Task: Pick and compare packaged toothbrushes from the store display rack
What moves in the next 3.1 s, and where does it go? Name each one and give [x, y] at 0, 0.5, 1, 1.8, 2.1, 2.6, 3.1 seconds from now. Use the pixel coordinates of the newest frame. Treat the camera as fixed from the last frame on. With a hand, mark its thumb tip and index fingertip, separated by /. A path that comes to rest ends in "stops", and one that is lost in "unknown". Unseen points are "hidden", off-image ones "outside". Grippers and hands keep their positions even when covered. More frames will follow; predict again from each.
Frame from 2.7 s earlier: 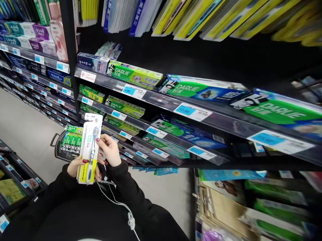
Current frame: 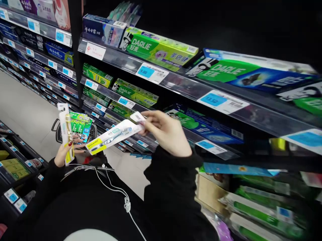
blue toothbrush pack: [116, 133] [102, 136] hidden hidden hidden hidden hidden
gold toothbrush pack: [66, 133] [49, 146] [50, 144] [91, 140] [95, 142] [109, 137] [100, 143]
left hand: [72, 144]/[77, 137] [57, 150]/[59, 145] [57, 149]/[61, 143] [80, 136]/[103, 152] [85, 155]/[102, 154] [102, 160]/[95, 151] [88, 154]/[99, 158]
right hand: [138, 121]/[138, 117] [106, 137]/[107, 135] [101, 140]/[101, 141] [105, 115]/[105, 118] [110, 114]/[108, 117] [144, 114]/[110, 113] [119, 121]/[122, 120]

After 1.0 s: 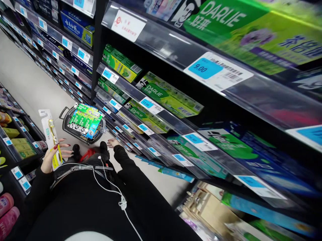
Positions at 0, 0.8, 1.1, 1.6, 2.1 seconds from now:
gold toothbrush pack: [51, 139] [95, 151] [99, 157] [118, 151] [106, 156]
left hand: [58, 146]/[63, 139] [83, 142]/[106, 168] [84, 171]/[105, 168] [104, 174]/[98, 159] [89, 166]/[101, 169]
right hand: [107, 137]/[107, 139] [118, 126]/[117, 126] [128, 128]/[123, 127] [182, 137]/[126, 121] [138, 139]/[141, 134]

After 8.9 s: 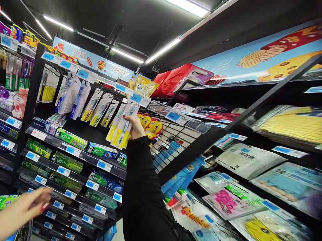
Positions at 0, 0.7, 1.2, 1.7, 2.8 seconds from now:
gray-blue toothbrush pack: [124, 127] [133, 126] [133, 129] [94, 187] [40, 233]
left hand: [52, 198]/[57, 187] [132, 134]/[126, 122] [128, 128]/[126, 124] [82, 183]/[85, 175] outside/[43, 227]
right hand: [123, 116]/[124, 113] [131, 119]/[130, 114] [129, 123]/[129, 118] [95, 174]/[93, 166] [39, 211]/[41, 195]

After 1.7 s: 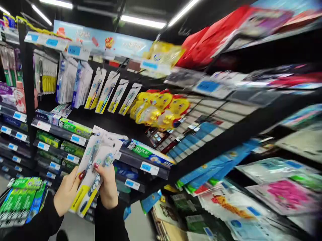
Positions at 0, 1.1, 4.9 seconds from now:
gray-blue toothbrush pack: [96, 175] [50, 212] hidden
pink toothbrush pack: hidden [51, 230] outside
left hand: [83, 171]/[89, 163] [39, 221]/[53, 207] outside
right hand: [95, 163]/[94, 154] [47, 194]/[50, 181] unknown

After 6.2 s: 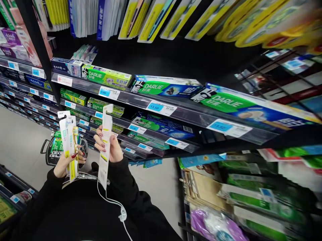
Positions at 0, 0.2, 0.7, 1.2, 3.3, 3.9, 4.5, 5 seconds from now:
pink toothbrush pack: [105, 146] [94, 139] [95, 139] [108, 134] hidden hidden hidden hidden
gold toothbrush pack: [74, 149] [75, 151] [81, 152] [61, 151] [58, 159] [84, 147] [97, 139] [103, 154]
teal toothbrush pack: [65, 141] [68, 142] [73, 147] [54, 146] [50, 155] [77, 140] [92, 137] [55, 144]
left hand: [76, 154]/[80, 143] [79, 157]/[82, 147] [83, 169]/[86, 155] [66, 162]/[67, 152] [64, 160]/[63, 155] [83, 153]/[91, 150] [99, 161]/[89, 146] [66, 151]/[67, 149]
right hand: [111, 134]/[100, 128] [95, 130]/[100, 130] [104, 119]/[100, 119] [124, 124]/[125, 121] [87, 147]/[87, 149] [89, 126]/[91, 128] [102, 129]/[99, 124] [116, 128]/[119, 133]

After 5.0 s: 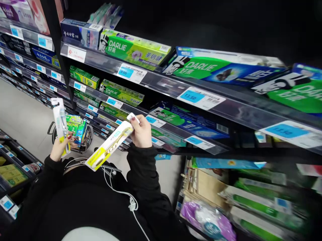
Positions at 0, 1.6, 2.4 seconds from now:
teal toothbrush pack: [61, 127] [56, 143] [96, 121]
left hand: [72, 136]/[73, 133] [62, 145]/[65, 144] [93, 134]/[95, 132]
right hand: [132, 117]/[134, 122] [92, 136]/[92, 138] [114, 114]/[105, 108]

